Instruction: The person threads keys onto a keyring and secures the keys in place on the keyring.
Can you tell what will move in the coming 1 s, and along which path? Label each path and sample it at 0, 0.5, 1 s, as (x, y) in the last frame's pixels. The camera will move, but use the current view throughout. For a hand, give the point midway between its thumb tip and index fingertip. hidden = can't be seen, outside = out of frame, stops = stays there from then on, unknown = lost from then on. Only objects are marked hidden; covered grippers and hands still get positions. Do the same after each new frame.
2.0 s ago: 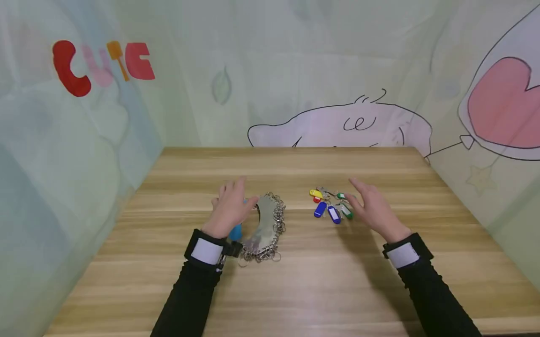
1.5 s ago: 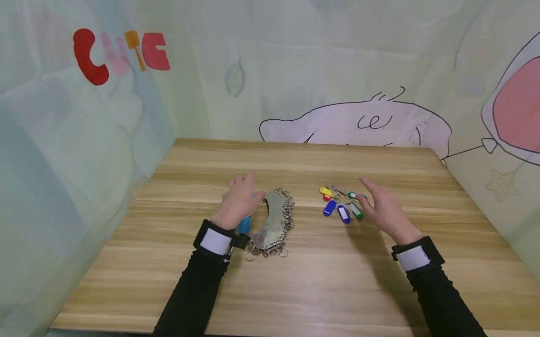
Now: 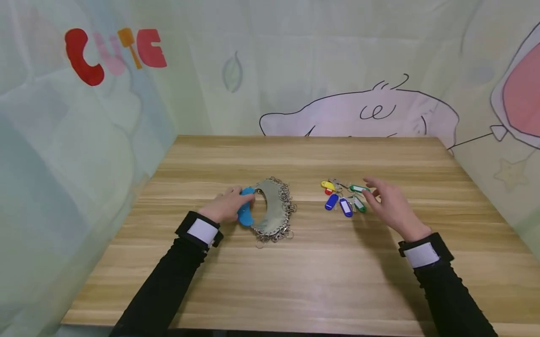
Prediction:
metal key ring holder with blue handle: (270, 210) (278, 203) (277, 181)
left hand: (236, 209) (249, 195) (265, 169)

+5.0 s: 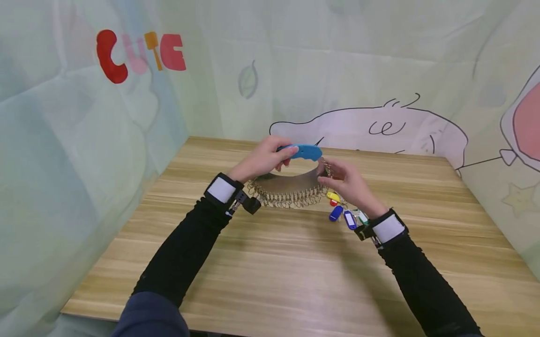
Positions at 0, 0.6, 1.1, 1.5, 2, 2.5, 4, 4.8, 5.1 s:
metal key ring holder with blue handle: (290, 182) (289, 183) (289, 183) (289, 184) (290, 184) (288, 184) (289, 186) (291, 189) (293, 194)
left hand: (285, 157) (281, 157) (281, 157) (281, 158) (282, 158) (280, 159) (287, 162) (286, 164) (288, 168)
right hand: (308, 171) (313, 176) (312, 177) (313, 178) (313, 178) (312, 179) (324, 187) (320, 189) (320, 191)

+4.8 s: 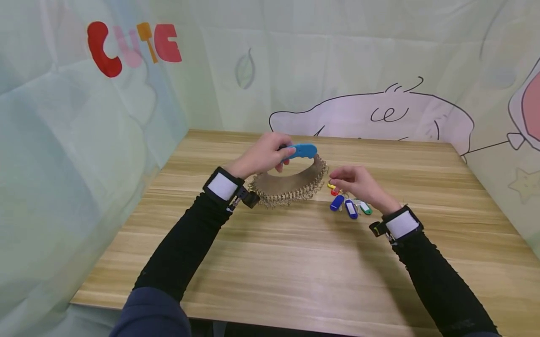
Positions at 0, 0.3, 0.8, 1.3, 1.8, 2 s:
metal key ring holder with blue handle: (289, 181) (292, 186) (289, 192) (281, 191) stops
left hand: (284, 155) (286, 159) (277, 164) (262, 166) (250, 173) (249, 173)
right hand: (320, 180) (320, 182) (330, 186) (340, 191) (348, 195) (348, 197)

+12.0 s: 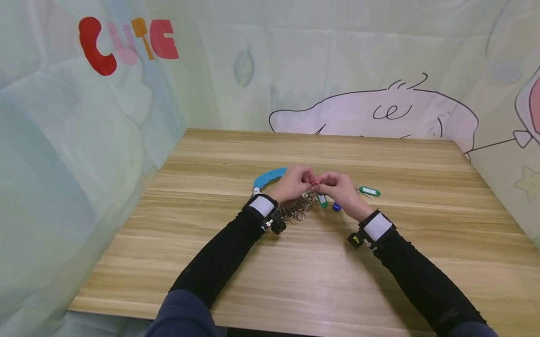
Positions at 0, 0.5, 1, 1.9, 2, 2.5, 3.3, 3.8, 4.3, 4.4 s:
key with green tag: (322, 199) (321, 199) (321, 199) (320, 200) (321, 199) (322, 199) (332, 207) stops
left hand: (301, 184) (301, 185) (301, 184) (302, 184) (303, 184) (302, 183) (301, 197) (302, 199) (300, 204) (300, 204)
right hand: (305, 185) (304, 185) (304, 185) (305, 185) (305, 184) (305, 185) (319, 186) (334, 193) stops

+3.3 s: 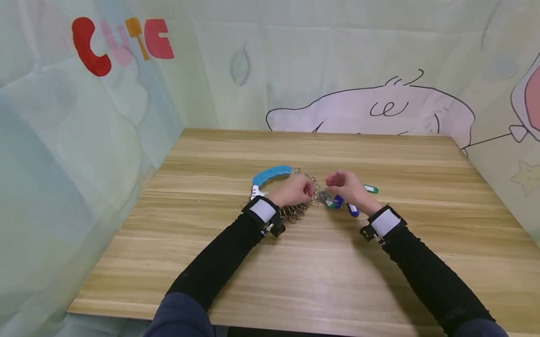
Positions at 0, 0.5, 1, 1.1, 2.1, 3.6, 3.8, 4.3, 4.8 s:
key with blue tag: (338, 201) (340, 200) (342, 201) (342, 201) (340, 185) (326, 202) (323, 202) (320, 202) (319, 203)
right hand: (317, 185) (332, 191) (332, 188) (333, 187) (328, 174) (304, 193) stops

